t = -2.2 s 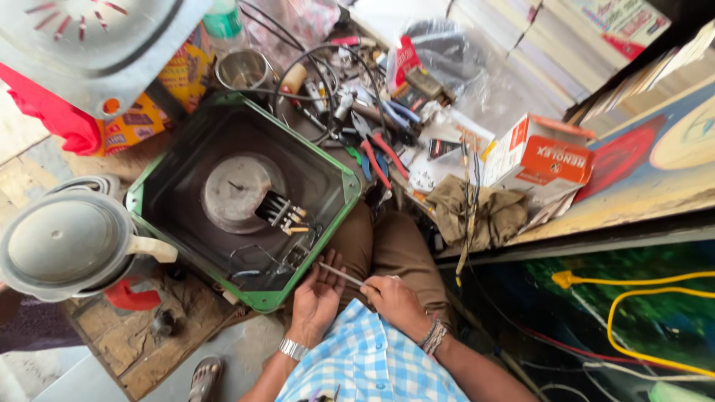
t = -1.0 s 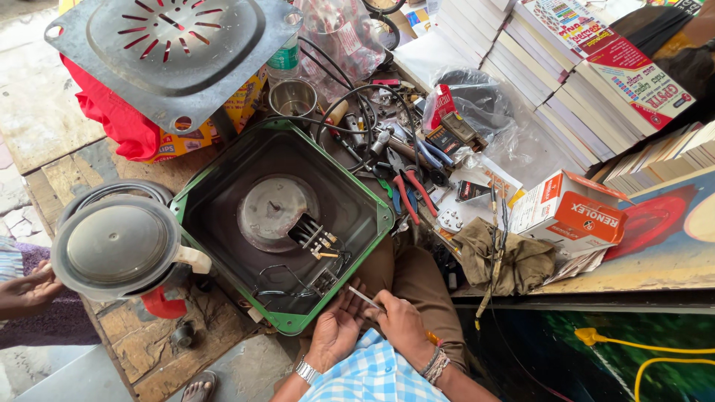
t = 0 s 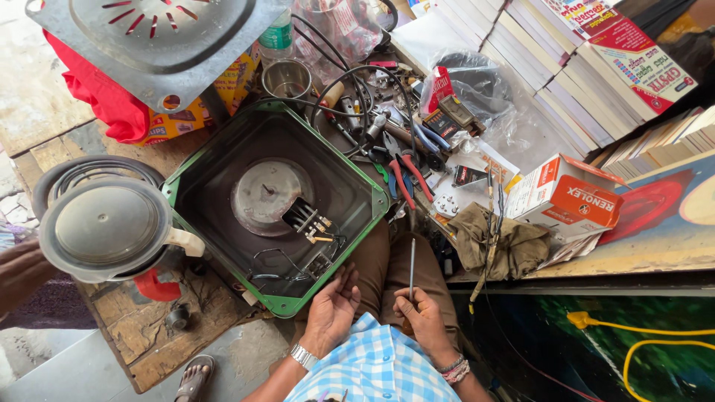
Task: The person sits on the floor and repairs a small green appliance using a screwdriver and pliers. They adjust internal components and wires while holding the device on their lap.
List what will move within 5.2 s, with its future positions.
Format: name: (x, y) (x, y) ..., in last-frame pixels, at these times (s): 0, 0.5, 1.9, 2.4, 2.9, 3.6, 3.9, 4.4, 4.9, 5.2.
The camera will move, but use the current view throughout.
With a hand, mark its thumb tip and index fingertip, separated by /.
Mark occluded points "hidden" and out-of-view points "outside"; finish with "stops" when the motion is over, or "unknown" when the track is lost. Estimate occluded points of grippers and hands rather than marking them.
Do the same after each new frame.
orange-handled screwdriver: (411, 288) (408, 288) (407, 289) (396, 294) (377, 282) (413, 297) (412, 292) (414, 281) (404, 280) (340, 283)
left hand: (337, 273)/(343, 267) (337, 271)/(341, 263) (336, 274)/(342, 267) (375, 295)/(385, 295) (362, 285)/(368, 284) (278, 208)/(275, 208) (286, 224)/(284, 229) (330, 288)/(327, 271) (338, 262)/(337, 245) (337, 266)/(337, 243)
right hand: (398, 298)/(394, 294) (396, 298)/(391, 295) (396, 298)/(391, 294) (387, 302)/(386, 292) (365, 282)/(366, 275) (401, 314)/(397, 299) (408, 314)/(403, 297) (409, 301)/(409, 279) (402, 310)/(402, 276) (370, 315)/(363, 283)

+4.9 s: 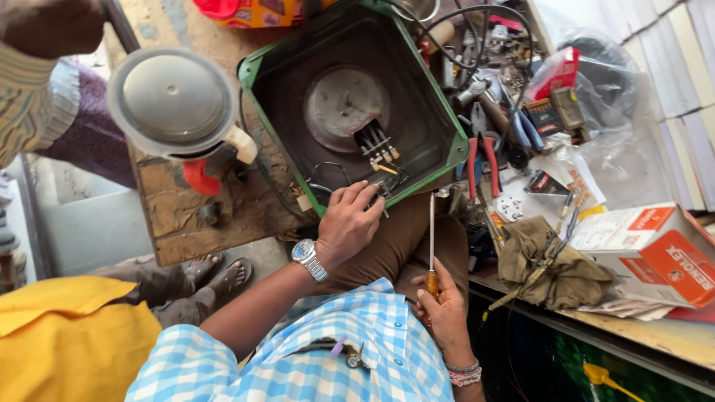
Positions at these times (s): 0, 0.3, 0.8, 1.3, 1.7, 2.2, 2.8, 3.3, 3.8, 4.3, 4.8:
orange-handled screwdriver: (431, 261) (371, 239) (416, 280) (410, 275) (409, 273) (414, 266) (402, 256) (398, 249) stops
left hand: (374, 218)/(381, 199) (371, 220)/(381, 197) (373, 233)/(376, 189) (376, 225)/(383, 187) (379, 222)/(384, 187) (378, 222)/(384, 187) (370, 208)/(375, 180) (365, 207)/(370, 177) (376, 215)/(380, 183) stops
right hand: (418, 290)/(429, 256) (391, 284)/(395, 249) (431, 306)/(430, 296) (421, 297)/(419, 285) (425, 292)/(415, 289) (424, 290)/(437, 273) (405, 276)/(411, 261) (399, 259)/(399, 258) (400, 255)/(402, 254) (392, 250)/(400, 250) (389, 248)/(398, 249)

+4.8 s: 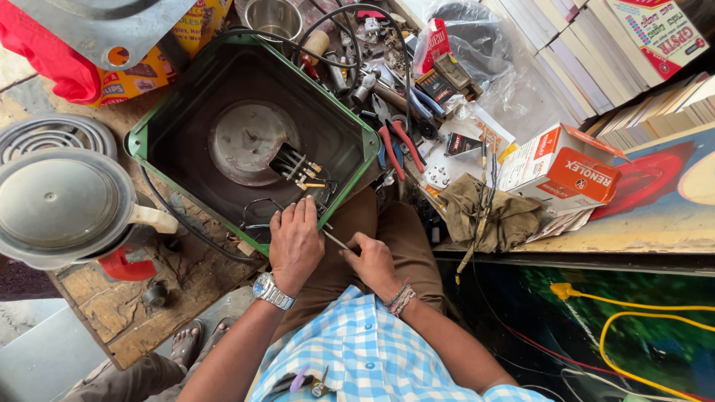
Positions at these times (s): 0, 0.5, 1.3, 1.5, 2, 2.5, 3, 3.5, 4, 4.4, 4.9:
orange-handled screwdriver: (350, 251) (388, 95) (364, 109) stops
left hand: (315, 228)/(307, 195) (317, 227)/(304, 189) (318, 227)/(303, 183) (317, 230)/(305, 187) (303, 216)/(297, 187) (298, 221)/(298, 190) (301, 220)/(297, 189) stops
right hand: (341, 252)/(350, 249) (386, 95)/(381, 86) (327, 228)/(319, 229) (322, 228)/(317, 229) (375, 187)/(378, 176) (324, 225)/(319, 228) (327, 224)/(322, 221) (324, 223)/(319, 222) stops

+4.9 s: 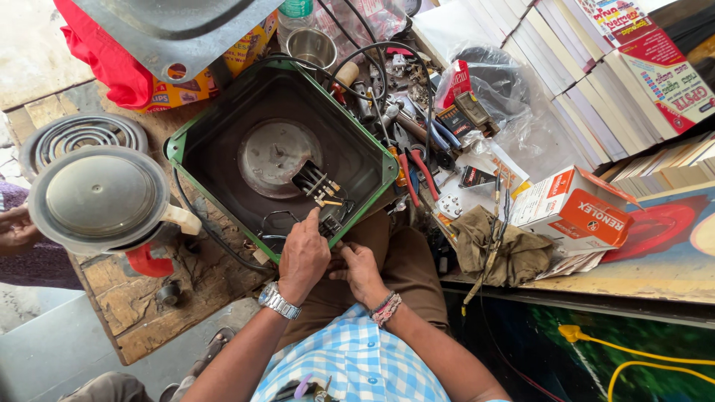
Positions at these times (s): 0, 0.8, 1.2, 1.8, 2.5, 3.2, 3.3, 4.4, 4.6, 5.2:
left hand: (318, 235)/(315, 206) (317, 234)/(317, 210) (317, 229)/(316, 206) (317, 229)/(316, 205) (318, 228)/(317, 209) (319, 230)/(316, 208) (319, 230)/(317, 208) (269, 90)/(268, 88) (277, 80)/(273, 78) (362, 182)/(360, 176)
right hand: (338, 243)/(329, 243) (336, 243)/(331, 242) (335, 236)/(330, 239) (336, 234)/(336, 229) (338, 241)/(338, 233) (336, 235)/(339, 224) (337, 234)/(341, 224) (334, 236)/(335, 231) stops

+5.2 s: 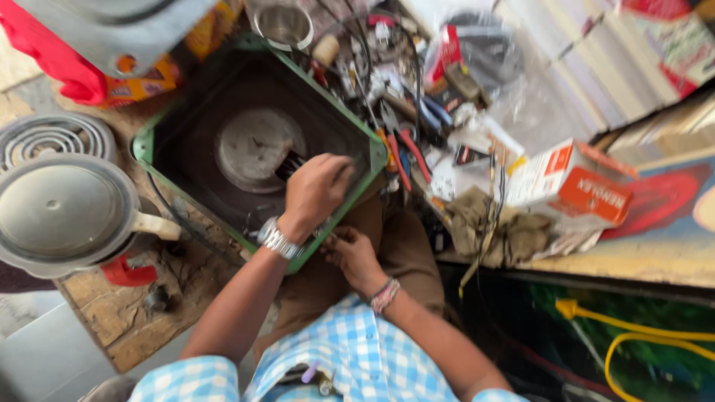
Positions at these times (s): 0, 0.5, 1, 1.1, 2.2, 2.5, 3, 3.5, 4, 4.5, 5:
left hand: (349, 173)/(347, 166) (284, 198)/(279, 192) (307, 215)/(309, 211) (312, 221)/(324, 223) (271, 182)/(268, 172) (308, 236)/(326, 211) (308, 232)/(329, 213) (303, 227)/(322, 206) (313, 229)/(321, 210) (314, 238)/(318, 212) (310, 233)/(313, 202)
right hand: (327, 232)/(325, 229) (328, 232)/(328, 225) (348, 238)/(358, 226) (348, 241)/(354, 229) (335, 249)/(333, 229) (339, 249)/(328, 222) (344, 255)/(331, 220) stops

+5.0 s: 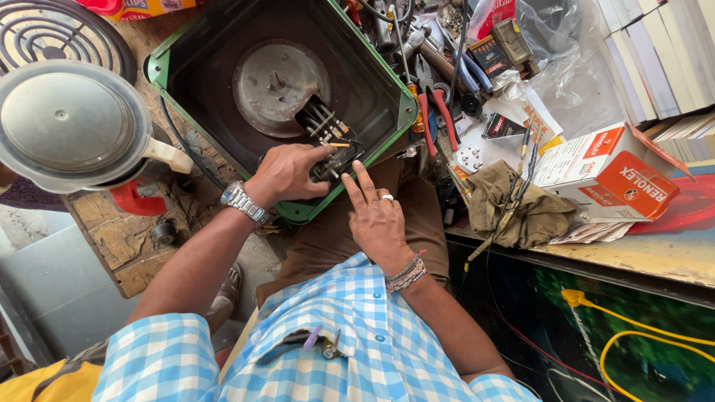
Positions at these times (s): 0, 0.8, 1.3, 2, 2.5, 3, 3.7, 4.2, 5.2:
orange-handled screwdriver: (408, 76) (408, 76) (408, 76) (430, 93) (389, 209) (378, 214) (382, 208) (386, 208) (380, 209)
small metal rotary switch with wires: (327, 169) (321, 147) (321, 147) (318, 145) (324, 147) stops
left hand: (323, 184)/(330, 152) (313, 154)/(308, 131) (318, 139)/(307, 125) (327, 163)/(308, 121) (338, 162)/(318, 133) (333, 161)/(322, 134) stops
right hand: (356, 213)/(347, 172) (347, 222)/(345, 182) (421, 135)/(427, 110) (444, 120)/(443, 99) (401, 243)/(405, 217) (394, 240)/(392, 222) (395, 236)/(400, 209) (399, 237)/(403, 217) (394, 236)/(389, 213)

